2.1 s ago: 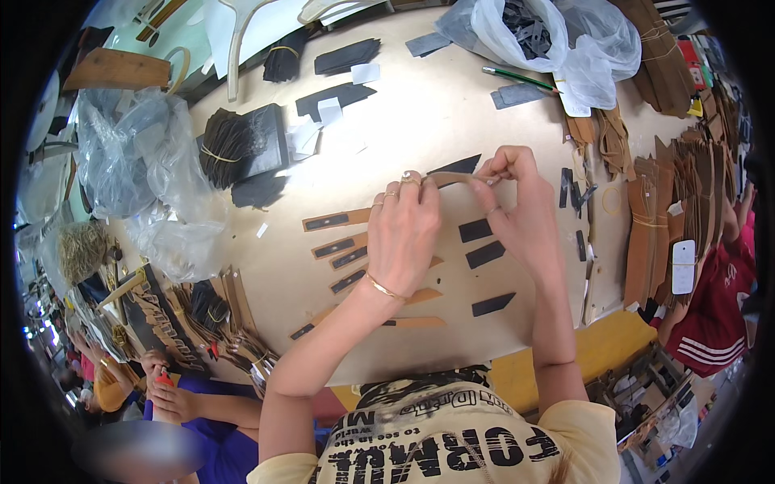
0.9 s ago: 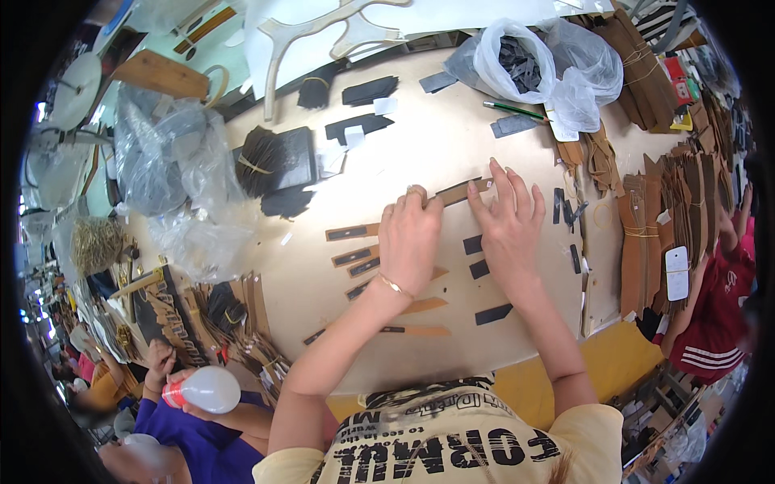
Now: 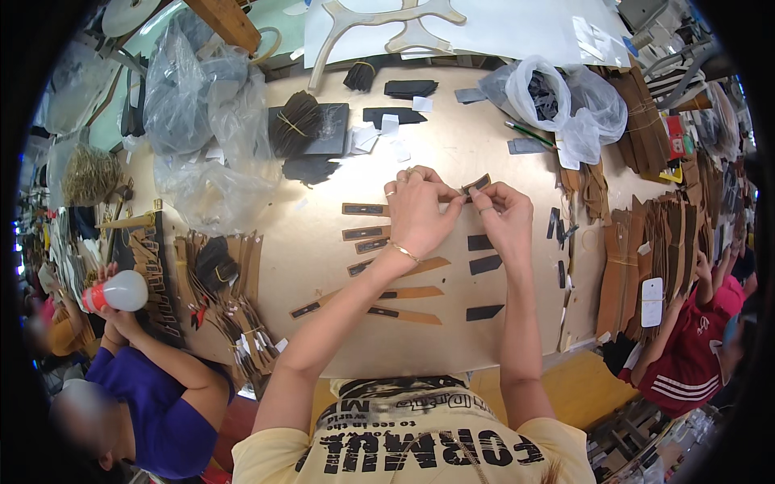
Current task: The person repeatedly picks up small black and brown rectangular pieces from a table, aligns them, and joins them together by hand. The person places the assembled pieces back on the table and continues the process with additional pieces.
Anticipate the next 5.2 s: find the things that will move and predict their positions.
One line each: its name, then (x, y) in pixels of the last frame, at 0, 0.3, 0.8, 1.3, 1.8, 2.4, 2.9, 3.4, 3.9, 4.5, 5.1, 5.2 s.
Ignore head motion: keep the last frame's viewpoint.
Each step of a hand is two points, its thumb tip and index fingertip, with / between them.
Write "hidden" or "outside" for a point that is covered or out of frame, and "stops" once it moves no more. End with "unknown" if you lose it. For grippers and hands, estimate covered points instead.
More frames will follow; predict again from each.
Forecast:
brown leather strap: (460, 194) (461, 193) (472, 191) (474, 187) (470, 189) (471, 187) (462, 195) (470, 191) (438, 197) (314, 307) hidden hidden
brown leather strap: (315, 304) (315, 304) (315, 304) (315, 304) (315, 304) (315, 304) (315, 304) hidden hidden hidden (340, 289) (340, 287)
small white label: hidden hidden (345, 166) (455, 191) (447, 194) (450, 194) (449, 190) (465, 183) hidden hidden hidden hidden
left hand: (458, 200)/(453, 198) (457, 201)/(452, 200) (365, 182)/(356, 172) (436, 210)/(447, 198) (430, 206)/(435, 197) (432, 208)/(441, 196) (433, 212)/(442, 200) (447, 215)/(450, 200) (320, 309)/(305, 280) (264, 307)/(258, 293) (332, 303)/(331, 295) (327, 301)/(327, 296)
right hand: (476, 192)/(476, 200) (475, 193)/(476, 204) (478, 191)/(481, 201) (475, 190)/(477, 201) (475, 191)/(476, 200) (474, 188)/(475, 198) (466, 211)/(462, 195) (477, 210)/(463, 194) (460, 209)/(464, 204) (326, 323)/(324, 309) (448, 193)/(453, 178) (414, 158)/(420, 141)

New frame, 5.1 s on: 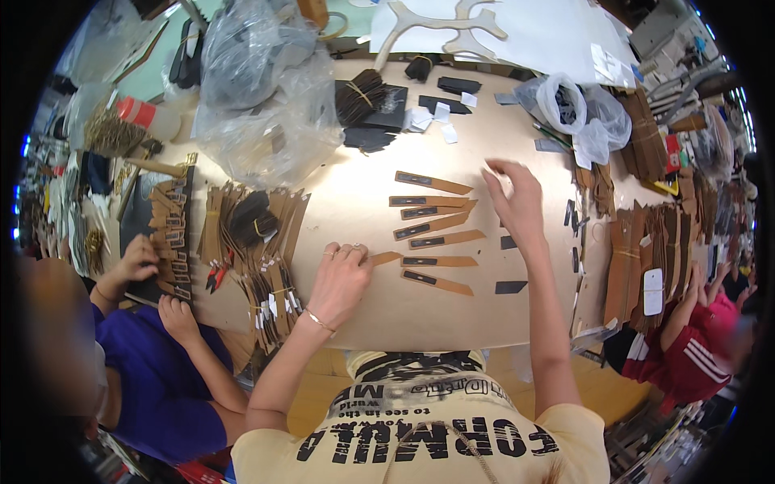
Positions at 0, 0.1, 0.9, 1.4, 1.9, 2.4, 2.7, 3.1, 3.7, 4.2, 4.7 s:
brown leather strap: (372, 263) (375, 260) (503, 253) (498, 229) (502, 223) stops
black angled piece: (510, 242) (510, 242) (510, 242) (510, 242) (510, 242) (510, 242) (510, 242) (510, 242) (510, 242) (510, 242) (512, 218)
left hand: (365, 273)/(365, 265) (362, 270)/(363, 264) (490, 258)/(492, 254) (479, 229)/(476, 222) (486, 225)/(483, 223) (485, 224)/(482, 223) (485, 226)/(485, 221) (479, 238)/(487, 220) (478, 237)/(487, 220) (480, 230)/(487, 221) (496, 216)/(497, 199)
right hand: (486, 175)/(490, 164) (458, 143)/(464, 130) (543, 229)/(508, 229) (516, 235)/(521, 220) (518, 225)/(527, 214) (519, 226)/(530, 217) (519, 226)/(530, 219) (527, 227)/(538, 211) (525, 228)/(540, 216) (520, 242)/(522, 221) (493, 229)/(508, 204)

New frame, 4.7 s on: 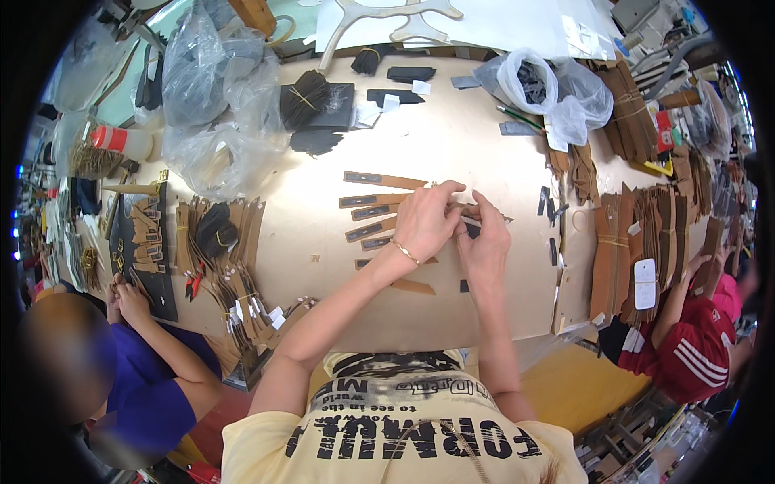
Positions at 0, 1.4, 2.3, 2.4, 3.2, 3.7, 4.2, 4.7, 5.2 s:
brown leather strap: (467, 212) (480, 214) (484, 213) (483, 211) (473, 209) (485, 199) (327, 298) (293, 321) (293, 321)
small white label: hidden (398, 128) (466, 203) (465, 202) (468, 201) (405, 241) (332, 289) (293, 335) (293, 335)
left hand: (458, 209)/(460, 191) (401, 137)/(395, 127) (451, 220)/(457, 212) (448, 221)/(455, 210) (440, 238)/(452, 222) (427, 269)/(432, 249) (183, 319)/(170, 309) (331, 229)/(337, 216) (376, 187)/(376, 180)
right hand: (458, 222)/(473, 195) (482, 214)/(497, 208) (484, 213)/(500, 209) (481, 213)/(495, 203) (470, 239)/(467, 202) (496, 204)/(508, 181) (352, 289)/(351, 276) (444, 244)/(452, 232) (483, 240)/(496, 228)

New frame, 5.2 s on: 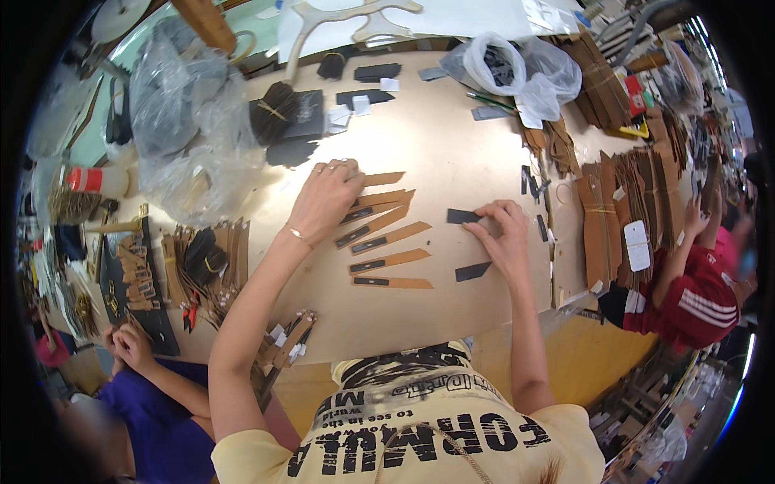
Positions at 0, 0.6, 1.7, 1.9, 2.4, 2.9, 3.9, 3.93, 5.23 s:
brown leather strap: (368, 180) (421, 196) (297, 175) (290, 200) (281, 200) stops
black angled piece: (464, 217) (449, 182) stops
stack of black angled pieces: (363, 97) (363, 97) (363, 97) (363, 97) (366, 100) (387, 93) (451, 233) (452, 233) (459, 274)
left hand: (357, 190)/(357, 183) (410, 196)/(414, 197) (280, 200)/(291, 179) (275, 216)/(282, 196) (353, 125)/(361, 107) (338, 92)/(335, 92) (442, 218)/(462, 228) (443, 221)/(463, 231) (444, 272)/(456, 274)
right hand: (471, 227)/(482, 214) (454, 206)/(469, 154) (485, 205)/(492, 195) (462, 126)/(464, 115) (376, 111)/(375, 94) (401, 110)/(411, 102) (466, 235)/(473, 215) (466, 237)/(474, 217) (486, 279)/(498, 267)

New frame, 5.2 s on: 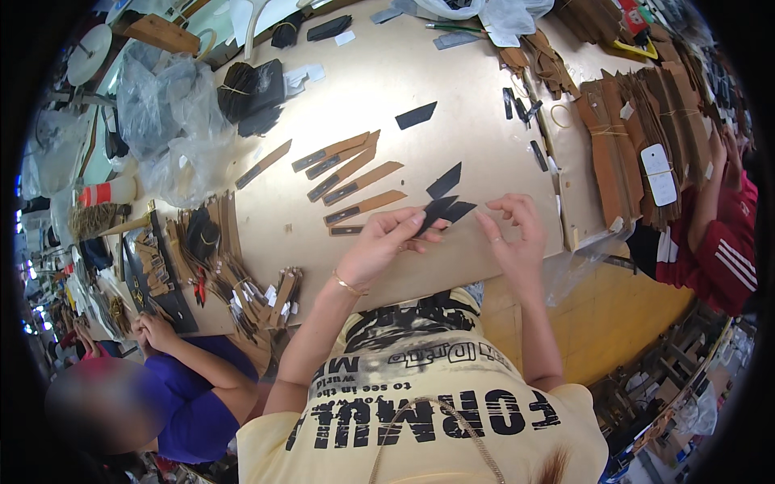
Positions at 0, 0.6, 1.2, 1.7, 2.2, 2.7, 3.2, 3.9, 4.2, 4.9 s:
black angled piece: (444, 181) (444, 181) (444, 183) (425, 127) stops
stack of black angled pieces: (434, 213) (438, 238) (398, 211) (388, 187) (410, 182) (356, 163) (411, 195) (424, 204) (426, 207) (423, 220)
black angled piece: hidden hidden hidden hidden (438, 181) (436, 154) (431, 150) stops
left hand: (421, 213)/(439, 216) (434, 227)/(453, 237) (383, 205)/(409, 206) (372, 184)/(400, 183) (395, 179)/(423, 184) (345, 166)/(371, 161) (409, 180)/(433, 190) (419, 194)/(441, 202) (420, 201)/(439, 211) (417, 215)/(433, 227)
right hand: (477, 218)/(489, 204) (456, 238)/(466, 221) (462, 195)/(470, 175) (438, 126)/(446, 109) (444, 188)/(440, 177) (454, 146)/(457, 135) (437, 195)/(441, 168) (445, 208)/(445, 204) (451, 214)/(453, 210) (449, 226)/(444, 217)

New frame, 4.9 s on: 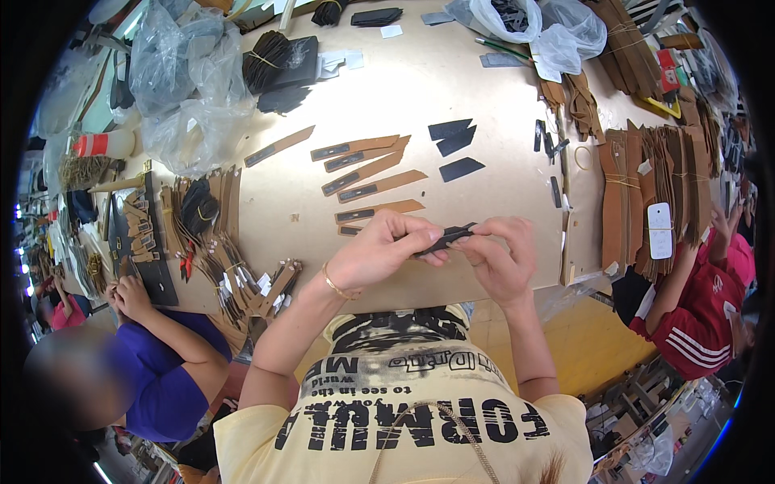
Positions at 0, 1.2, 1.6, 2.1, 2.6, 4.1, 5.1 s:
stack of black angled pieces: (444, 238) (444, 204) (448, 207) (452, 206) (462, 211) (436, 194) (445, 190)
left hand: (436, 231)/(448, 245) (444, 210)/(451, 199) (450, 214)/(457, 201) (451, 211)/(459, 202) (455, 223)/(466, 196) (424, 220)/(435, 182) (434, 211)/(444, 181)
right hand: (463, 246)/(462, 238) (457, 231)/(458, 222) (457, 231)/(460, 223) (461, 232)/(462, 223) (465, 228)/(468, 220) (438, 224)/(439, 208) (447, 212)/(448, 206)

